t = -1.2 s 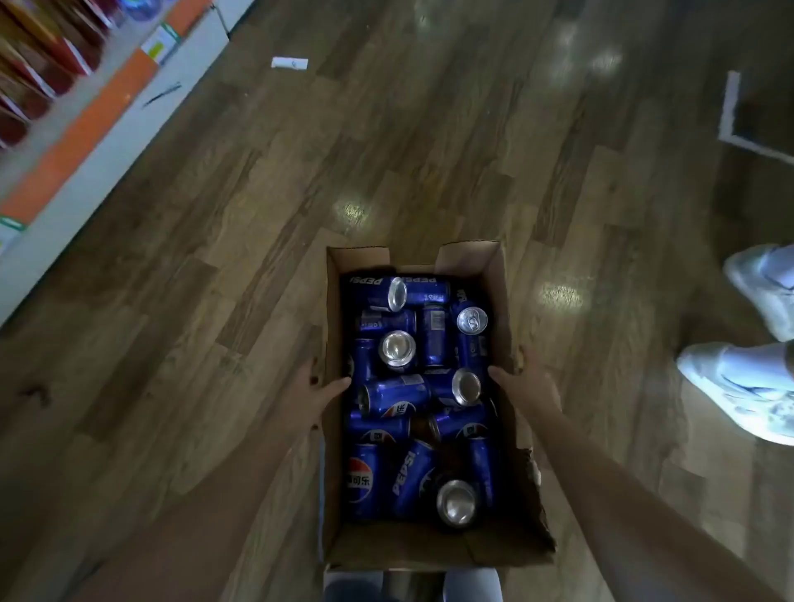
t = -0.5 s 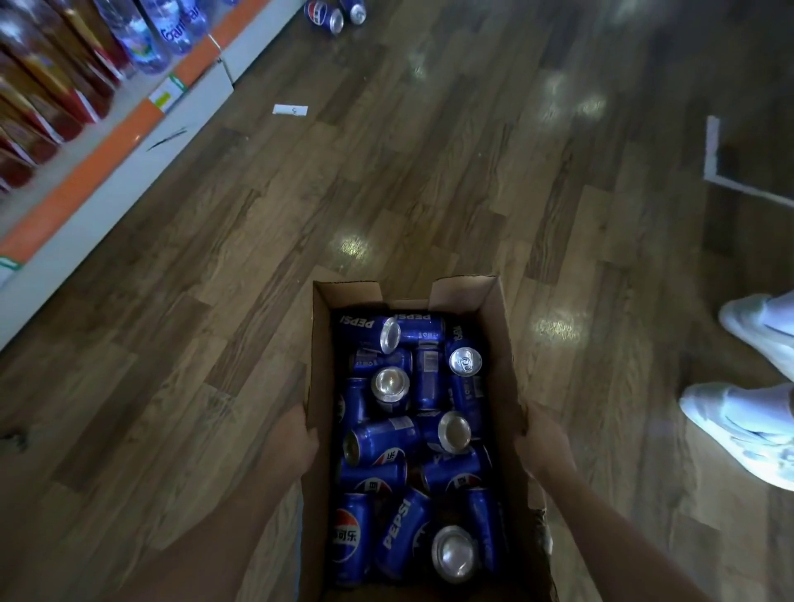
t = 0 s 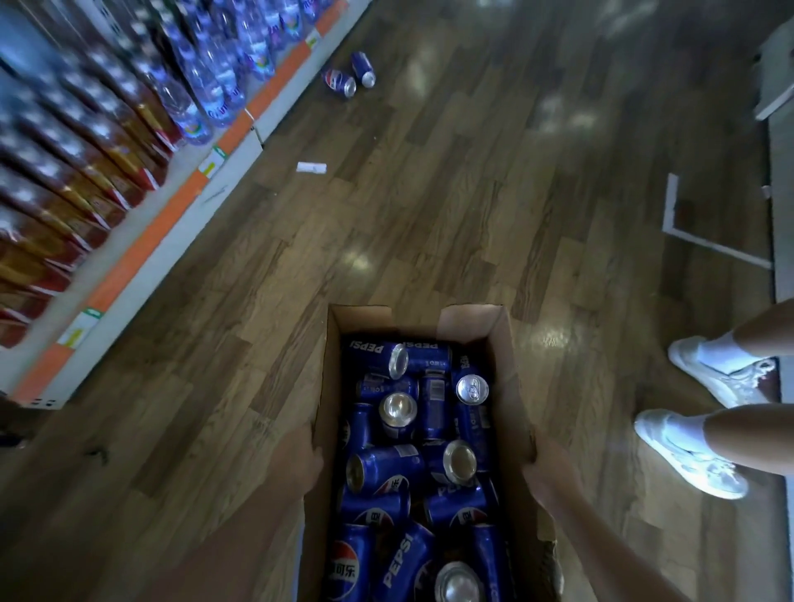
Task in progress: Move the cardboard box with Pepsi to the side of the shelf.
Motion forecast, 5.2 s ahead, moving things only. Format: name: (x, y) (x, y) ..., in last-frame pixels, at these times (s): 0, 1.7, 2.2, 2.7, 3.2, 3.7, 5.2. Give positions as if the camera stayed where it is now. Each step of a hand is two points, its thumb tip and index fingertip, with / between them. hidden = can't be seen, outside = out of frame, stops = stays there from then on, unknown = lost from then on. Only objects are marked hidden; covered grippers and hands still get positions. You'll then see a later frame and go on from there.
open cardboard box of Pepsi cans: (422, 469) hidden outside outside outside outside outside

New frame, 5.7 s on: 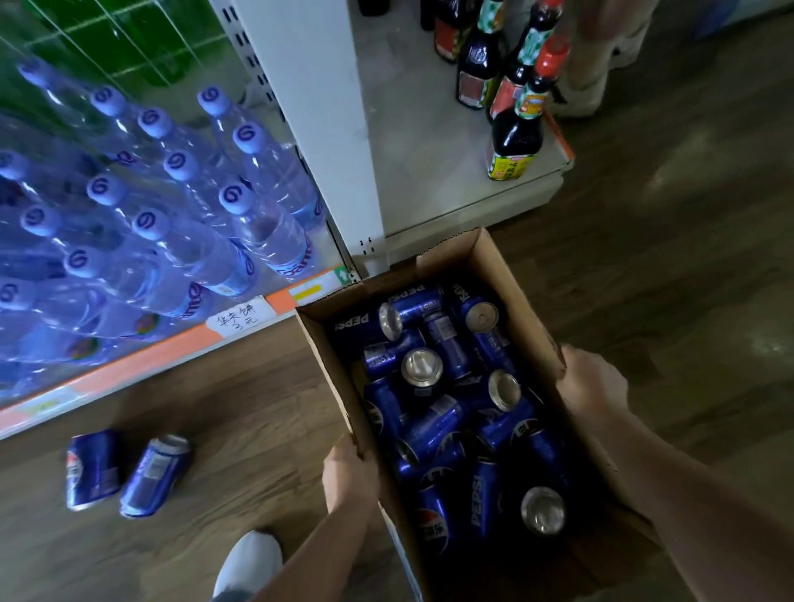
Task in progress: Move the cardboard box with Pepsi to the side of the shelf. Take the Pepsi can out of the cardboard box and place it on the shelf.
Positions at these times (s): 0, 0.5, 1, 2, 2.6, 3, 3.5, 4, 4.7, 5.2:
blue Pepsi can: (365, 328) (365, 328) (365, 328) (365, 328) (365, 328) (365, 328) (382, 332) (377, 332) (298, 313) outside
blue Pepsi can: (422, 371) (422, 371) (422, 371) (422, 371) (422, 371) (422, 371) (410, 374) (414, 377) (382, 432) hidden
left hand: (363, 452)/(367, 450) (357, 415)/(326, 378) (314, 387)/(311, 301) (268, 577)/(331, 405) (319, 362)/(362, 295) (379, 355)/(413, 310) (376, 348)/(409, 314) (369, 348)/(405, 320) (294, 345)/(370, 284) outside
right hand: (556, 376)/(556, 364) (513, 385)/(557, 342) (473, 453)/(569, 386) outside (399, 474)/(488, 458) (407, 403)/(466, 379) (392, 389)/(437, 350) (398, 389)/(438, 356) (357, 441)/(460, 380) unknown

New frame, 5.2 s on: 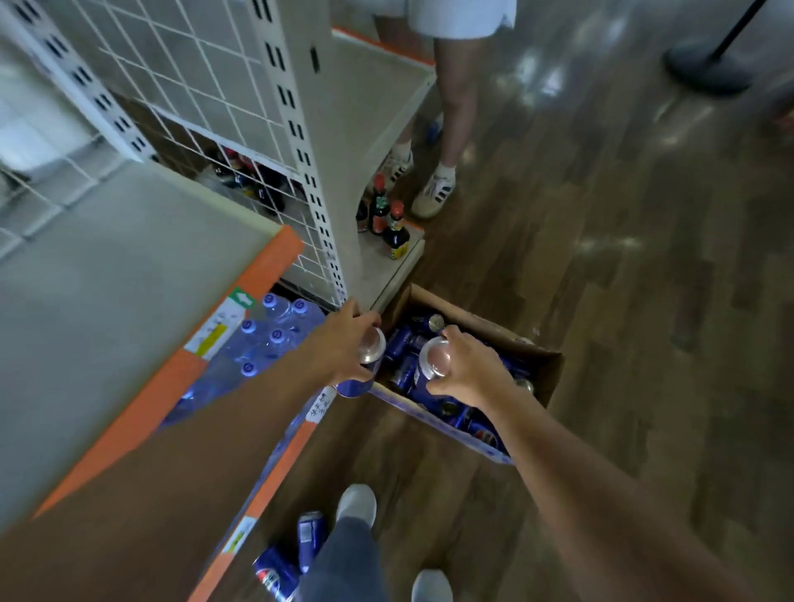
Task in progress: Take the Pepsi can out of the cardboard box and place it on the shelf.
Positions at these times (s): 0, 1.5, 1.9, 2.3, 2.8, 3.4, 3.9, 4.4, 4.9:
blue Pepsi can: (361, 364) outside outside outside outside outside outside outside outside
blue Pepsi can: (435, 370) (18, 334) (61, 347) (40, 358) (28, 354) stops
left hand: (370, 372)/(378, 323) outside outside outside outside outside outside outside outside
right hand: (425, 383)/(441, 333) (62, 364)/(13, 309) (88, 376)/(30, 342) (43, 409)/outside outside outside outside outside outside

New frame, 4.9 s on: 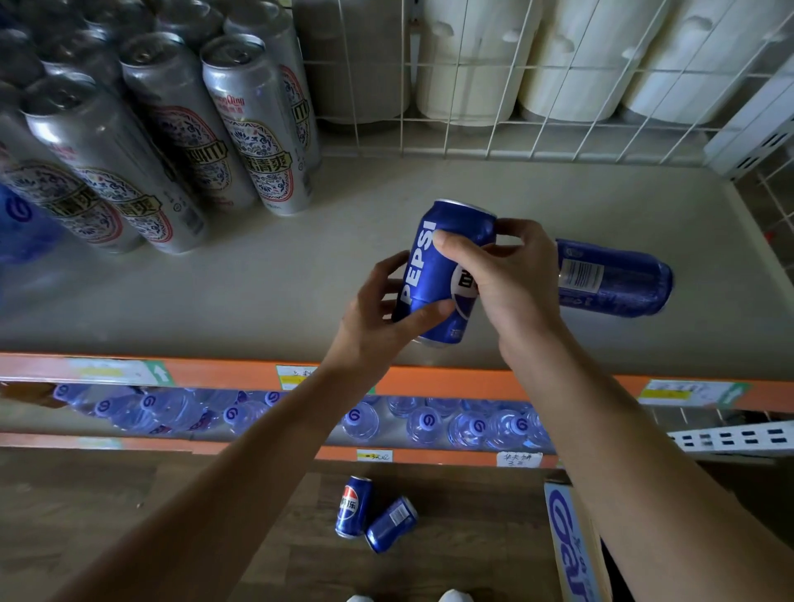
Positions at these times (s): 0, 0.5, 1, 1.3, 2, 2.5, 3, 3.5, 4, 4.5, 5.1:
blue Pepsi can: (443, 272) (441, 257) (453, 275) (453, 281) (435, 271) (430, 278) (434, 284) (414, 229) (395, 183) (375, 180) (374, 176)
left hand: (450, 307)/(421, 254) (431, 289)/(442, 275) (438, 309)/(452, 297) (458, 316)/(429, 261) (447, 323)/(417, 243) (463, 224)/(438, 184) (472, 244)/(452, 227) (432, 187)/(427, 158) (415, 151)/(411, 114) (392, 143)/(387, 113) (387, 179)/(387, 92)
right hand: (437, 229)/(475, 220) (478, 222)/(460, 219) (465, 237)/(448, 236) (454, 242)/(466, 229) (432, 256)/(444, 224) (426, 278)/(439, 228) (444, 267)/(447, 231) (444, 295)/(472, 237) (424, 290)/(452, 233) (412, 285)/(434, 229) (409, 276)/(433, 236)

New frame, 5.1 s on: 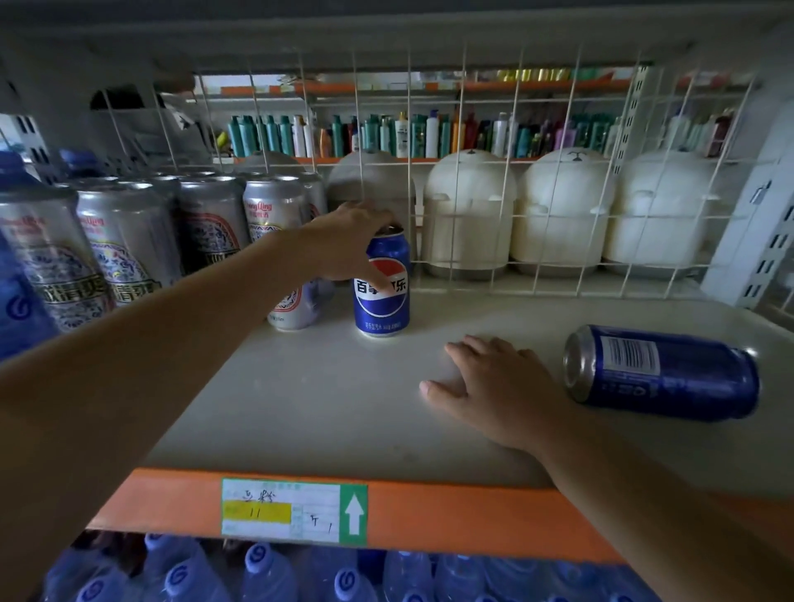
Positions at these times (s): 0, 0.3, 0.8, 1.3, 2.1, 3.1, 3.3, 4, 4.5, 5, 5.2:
blue Pepsi can: (381, 282) (372, 275) (369, 268) (369, 262) (374, 260) (388, 264) stops
blue Pepsi can: (661, 372) (661, 372) (661, 372) (661, 372) (661, 372) (661, 372) (661, 372) (661, 372) (656, 373) (624, 357) (576, 373)
left hand: (394, 287)/(396, 223) (385, 281)/(391, 215) (381, 274)/(387, 210) (376, 262)/(384, 207) (387, 260)/(388, 216) (404, 282)/(396, 205) (404, 312)/(387, 251) (418, 360)/(394, 337) (427, 357)/(405, 321) (498, 351)/(480, 275) (550, 361)/(550, 292)
right hand: (417, 382)/(444, 350) (418, 381)/(443, 350) (419, 382)/(446, 356) (419, 378)/(442, 344) (421, 379)/(443, 349) (423, 379)/(445, 345) (422, 379)/(446, 348) (548, 377)/(558, 277) (618, 423)/(622, 323) (581, 402)/(616, 309) (530, 405)/(565, 327)

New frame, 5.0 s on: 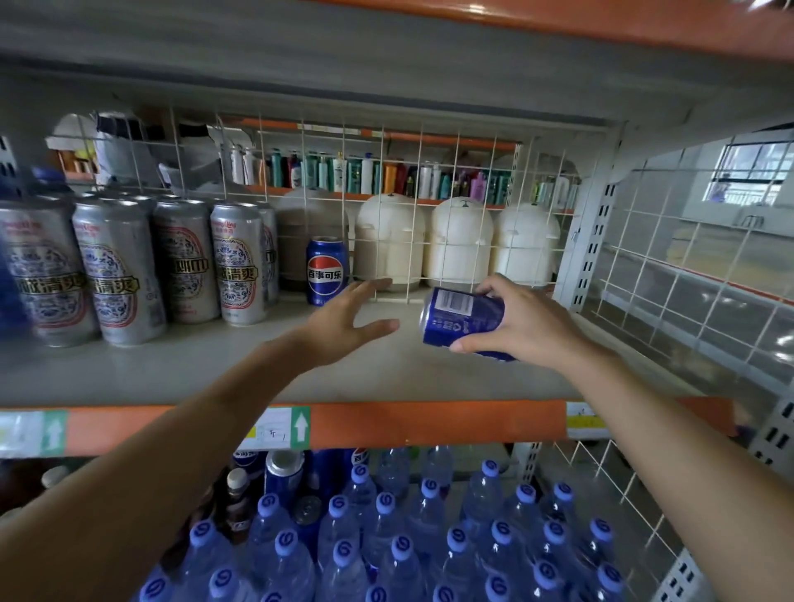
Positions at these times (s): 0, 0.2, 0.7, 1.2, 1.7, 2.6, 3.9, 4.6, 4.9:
blue Pepsi can: (471, 323) (441, 329) (419, 302) (438, 302) (435, 315) (443, 296) (409, 298) (368, 280) (366, 276)
left hand: (398, 321)/(390, 276) (423, 319)/(428, 283) (389, 284)/(399, 285) (407, 286)/(415, 297) (435, 346)/(430, 313) (436, 336)/(433, 300) (367, 376)/(348, 340) stops
right hand: (445, 347)/(469, 296) (410, 342)/(437, 304) (454, 336)/(451, 260) (451, 289)/(457, 259) (419, 263)/(443, 275) (436, 271)/(447, 273) (395, 295)/(418, 272) (353, 277)/(378, 261) (349, 275)/(374, 259)

